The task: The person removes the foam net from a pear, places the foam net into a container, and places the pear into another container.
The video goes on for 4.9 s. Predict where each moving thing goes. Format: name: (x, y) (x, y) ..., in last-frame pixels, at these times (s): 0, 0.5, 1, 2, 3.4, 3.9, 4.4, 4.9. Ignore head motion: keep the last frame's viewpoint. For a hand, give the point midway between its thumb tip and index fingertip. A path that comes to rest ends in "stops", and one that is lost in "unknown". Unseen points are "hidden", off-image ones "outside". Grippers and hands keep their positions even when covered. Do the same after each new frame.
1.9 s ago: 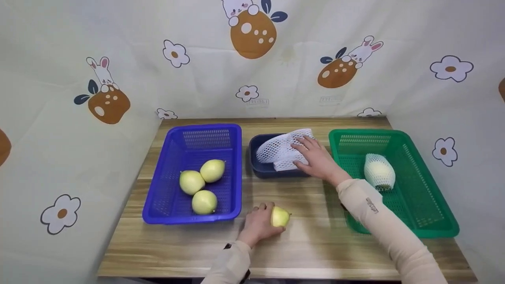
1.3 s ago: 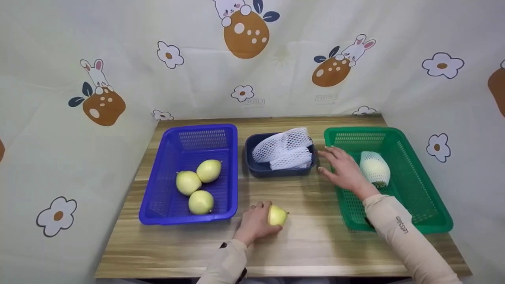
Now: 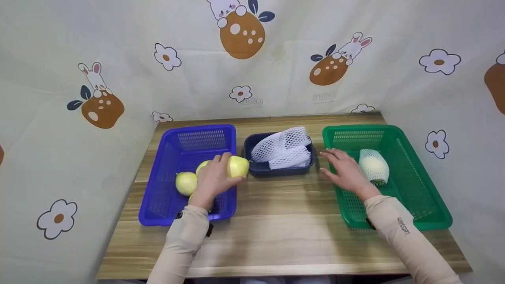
yellow pear: (238, 166) (217, 159) (217, 170) (219, 182) (212, 182) stops
left hand: (234, 169) (215, 159) (215, 169) (215, 180) (235, 169) (243, 179) (243, 183) (243, 184)

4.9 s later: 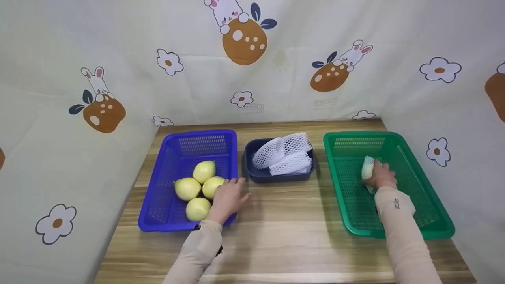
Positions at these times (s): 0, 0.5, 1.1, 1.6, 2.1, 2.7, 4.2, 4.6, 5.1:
yellow pear: (371, 173) (364, 162) (331, 148) (297, 175) (282, 203) (281, 206) (282, 206) stops
white foam net: (369, 172) (362, 161) (329, 145) (295, 173) (279, 201) (277, 204) (282, 204) (285, 204) (287, 204)
left hand: (244, 189) (244, 190) (244, 191) (244, 192) (244, 192) (245, 193) (274, 206) (277, 206) (280, 205)
right hand: (366, 172) (359, 162) (326, 149) (294, 177) (277, 205) (276, 209) (282, 209) (286, 207) (289, 207)

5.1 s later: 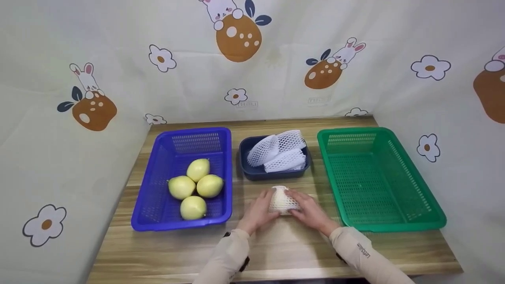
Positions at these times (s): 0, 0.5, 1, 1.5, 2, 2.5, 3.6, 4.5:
yellow pear: (280, 201) (281, 201) (282, 204) (279, 203) (279, 204) (279, 204) (269, 206) (269, 206)
white foam net: (282, 200) (284, 201) (283, 203) (282, 204) (284, 207) (285, 207) (289, 206) (292, 189)
left hand: (275, 202) (274, 202) (273, 200) (267, 202) (274, 204) (275, 205) (267, 206) (265, 209)
right hand: (284, 204) (286, 204) (280, 204) (283, 206) (284, 206) (284, 205) (291, 204) (298, 188)

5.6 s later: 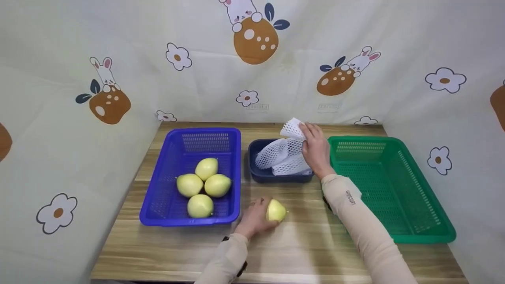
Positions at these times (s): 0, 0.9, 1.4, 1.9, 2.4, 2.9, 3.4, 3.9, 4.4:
yellow pear: (275, 211) (274, 211) (274, 211) (274, 213) (271, 199) (230, 164) (209, 165) (204, 172) (201, 179)
white foam net: (294, 130) (290, 143) (293, 151) (292, 150) (291, 150) (295, 152) stops
left hand: (272, 213) (271, 213) (271, 213) (272, 215) (267, 200) (228, 165) (205, 164) (200, 170) (200, 176)
right hand: (300, 133) (289, 154) (283, 165) (287, 162) (295, 152) (306, 151) (319, 159) (318, 162) (317, 163)

